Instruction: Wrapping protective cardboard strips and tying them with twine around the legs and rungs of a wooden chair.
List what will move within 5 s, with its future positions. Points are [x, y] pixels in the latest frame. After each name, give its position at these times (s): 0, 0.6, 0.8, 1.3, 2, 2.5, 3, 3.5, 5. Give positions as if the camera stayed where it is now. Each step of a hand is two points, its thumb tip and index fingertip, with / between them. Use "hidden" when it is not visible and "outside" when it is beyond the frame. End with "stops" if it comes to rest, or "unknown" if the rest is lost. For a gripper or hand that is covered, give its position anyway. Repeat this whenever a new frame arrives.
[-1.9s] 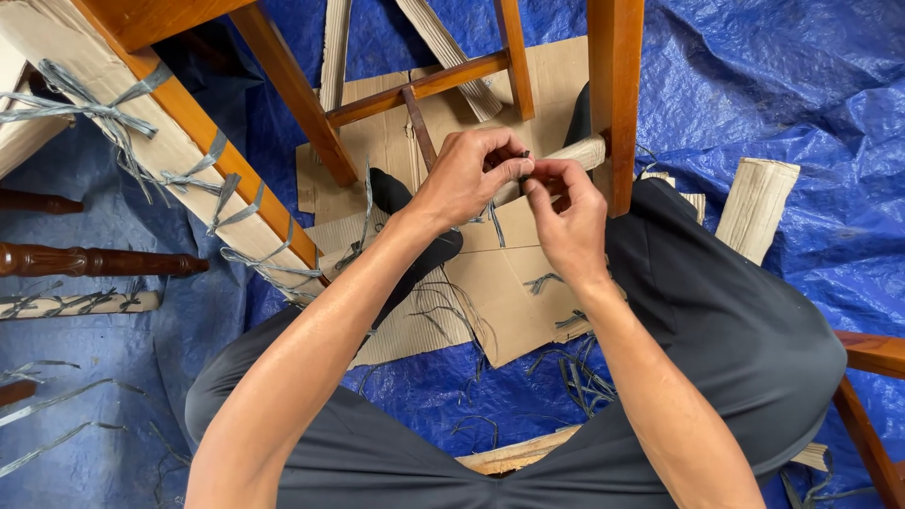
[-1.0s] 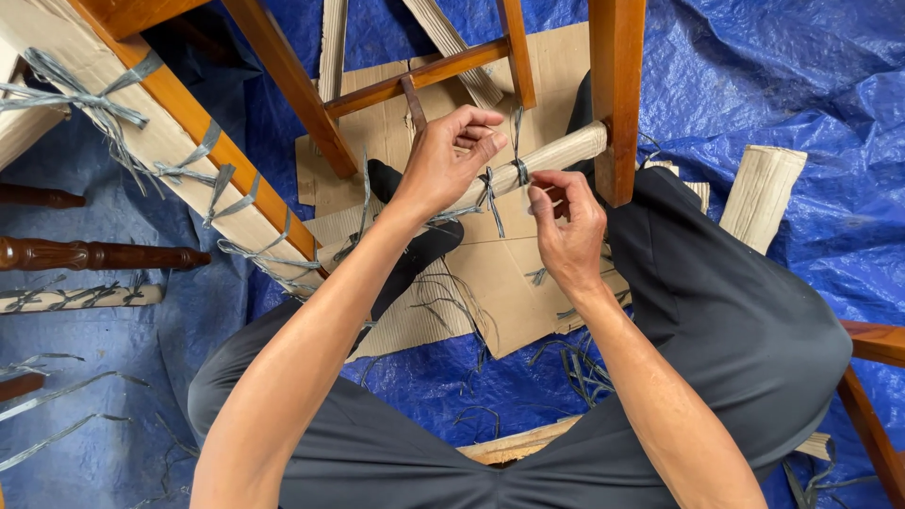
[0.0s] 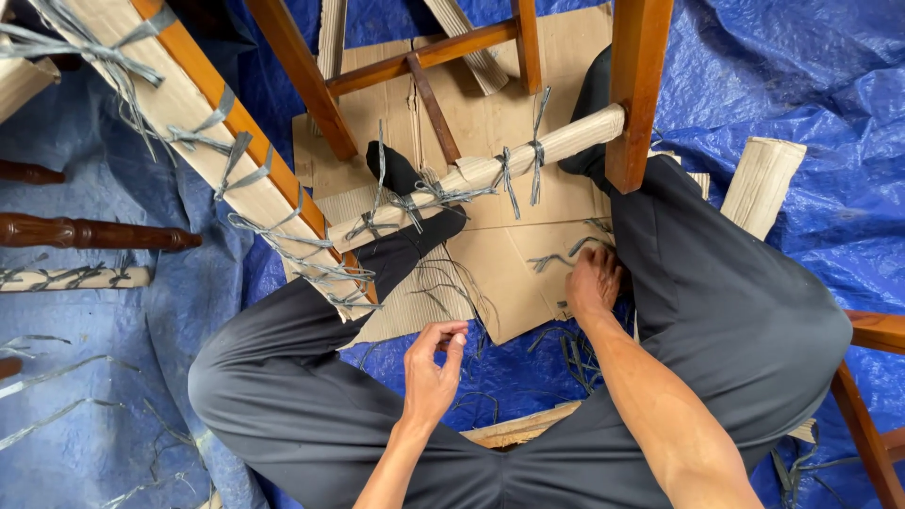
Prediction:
grey twine piece with frayed end: [575, 250] [575, 227] [597, 155] [617, 94] [637, 43] [638, 106] [641, 97] [696, 65] [689, 39]
left hand: [460, 333]/[463, 322] [505, 214]/[507, 207] [551, 88]/[538, 90] [577, 92]/[569, 97] [568, 121]/[568, 110] [588, 96]/[565, 96] [600, 75]/[577, 79] [594, 85]/[586, 86] [577, 116]/[582, 72]
right hand: [578, 269]/[585, 256] [565, 159]/[557, 160] [568, 135]/[557, 132] [573, 153]/[566, 163] [582, 41]/[583, 49] [565, 154]/[572, 123] [577, 147]/[559, 162] [598, 155]/[595, 167] [609, 97]/[592, 115]

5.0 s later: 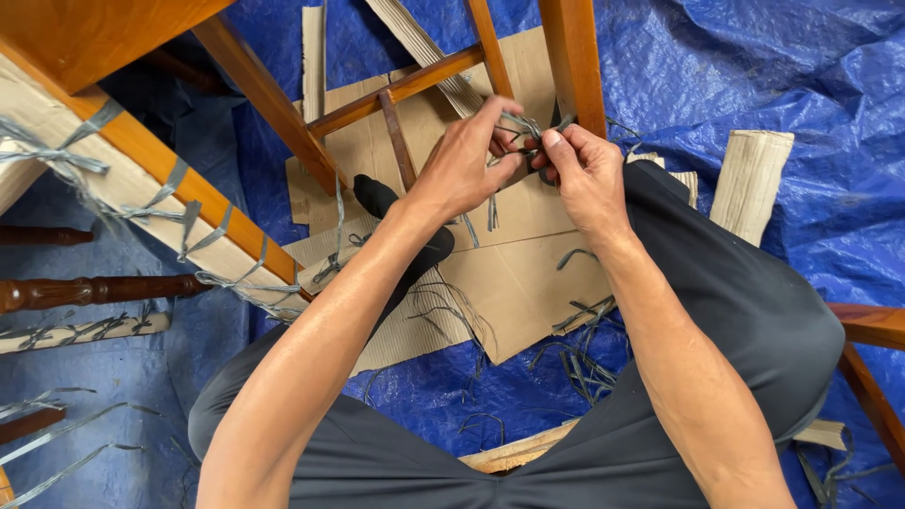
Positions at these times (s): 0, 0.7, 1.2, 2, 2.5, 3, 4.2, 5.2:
grey twine piece with frayed end: [527, 134] [527, 156] [539, 156] [546, 136] [546, 139] [542, 141] [541, 141] [527, 160]
left hand: [519, 157]/[518, 114] [521, 162]/[528, 151] [552, 121]/[523, 157] [536, 140]/[546, 130] [536, 153]/[537, 125] [535, 151]/[527, 128] [531, 143]/[532, 114] [520, 105]/[510, 101]
right hand: [549, 135]/[537, 152] [540, 158]/[535, 156] [538, 153]/[554, 152] [546, 148]/[564, 149] [546, 149]/[564, 149] [547, 149]/[561, 150] [544, 151]/[556, 149] [535, 203]/[535, 216]

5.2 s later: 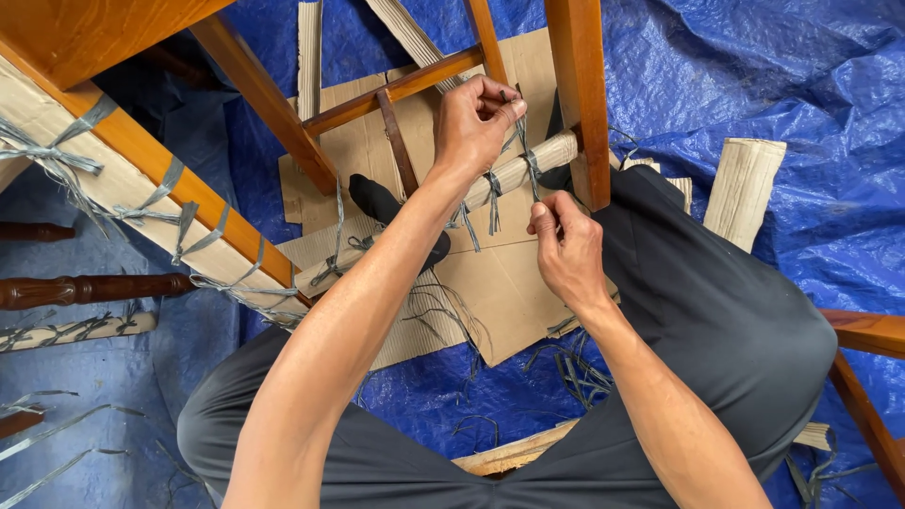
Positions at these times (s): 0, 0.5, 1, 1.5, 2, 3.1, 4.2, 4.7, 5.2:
grey twine piece with frayed end: [530, 160] [539, 159] [533, 161] [542, 156] [532, 169] [532, 170] [522, 120] [522, 127] [539, 121]
left hand: [524, 105]/[515, 100] [542, 116]/[516, 145] [539, 132]/[524, 130] [543, 170]/[547, 154] [510, 175]/[534, 162] [534, 96]/[526, 100] [513, 162]/[513, 153] [519, 165]/[517, 159] [508, 179]/[517, 165]
right hand: [538, 203]/[538, 216] [540, 204]/[540, 222] [542, 200]/[545, 217] [573, 137]/[562, 145] [541, 158]/[537, 149] [544, 151]/[532, 148] [538, 126]/[528, 113] [536, 145]/[538, 140] [539, 134]/[545, 144]

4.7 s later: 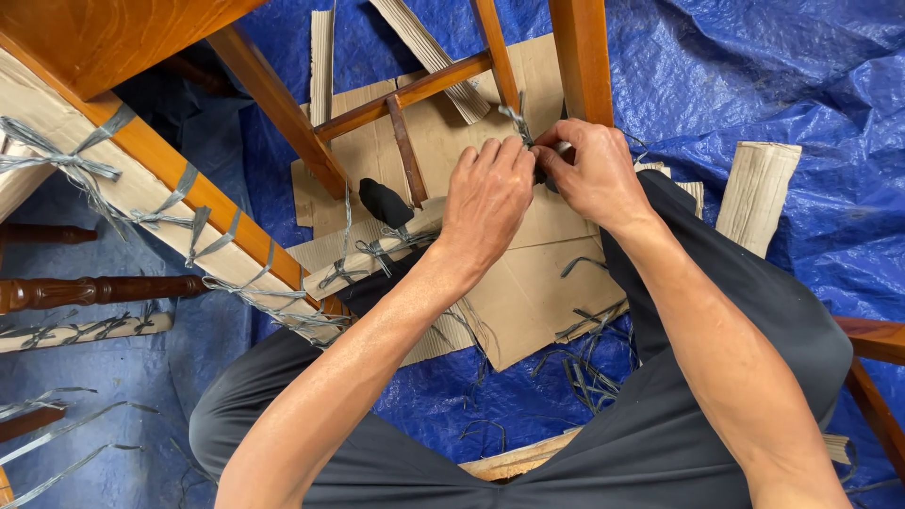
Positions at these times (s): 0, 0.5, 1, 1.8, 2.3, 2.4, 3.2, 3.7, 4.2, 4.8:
grey twine piece with frayed end: [523, 131] [539, 125] [537, 152] [542, 153] [542, 147] [537, 144] [544, 171] [542, 169] [540, 161] [550, 160]
left hand: [521, 169]/[519, 163] [510, 184]/[519, 170] [541, 148]/[525, 147] [541, 137]/[534, 136] [534, 166]/[525, 160] [535, 177]/[529, 173] [536, 165]/[523, 136] [530, 162]/[523, 130] [528, 158]/[521, 134] [535, 158]/[535, 154]
right hand: [537, 150]/[540, 144] [540, 139]/[547, 148] [534, 150]/[530, 152] [531, 158]/[531, 156] [540, 147]/[539, 161] [539, 147]/[541, 161] [549, 156]/[547, 161] [551, 166]/[550, 159] [543, 162]/[543, 145] [554, 156]/[558, 151]

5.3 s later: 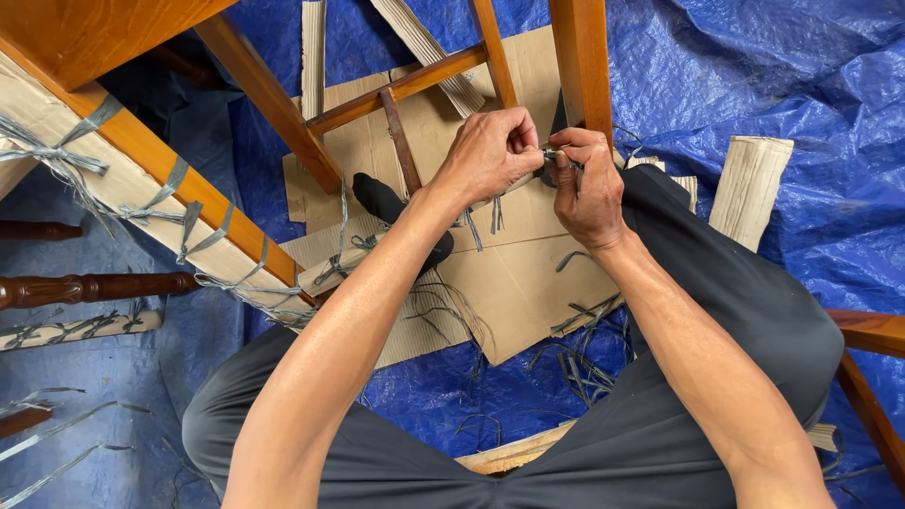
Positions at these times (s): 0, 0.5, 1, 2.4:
grey twine piece with frayed end: [552, 154] [557, 148] [566, 150] [528, 162]
left hand: [538, 154]/[525, 152] [549, 151]/[545, 139] [546, 160]/[541, 147] [490, 399]/[489, 390]
right hand: [557, 150]/[566, 152] [560, 145]/[573, 148] [572, 150]/[581, 144] [765, 257]/[779, 254]

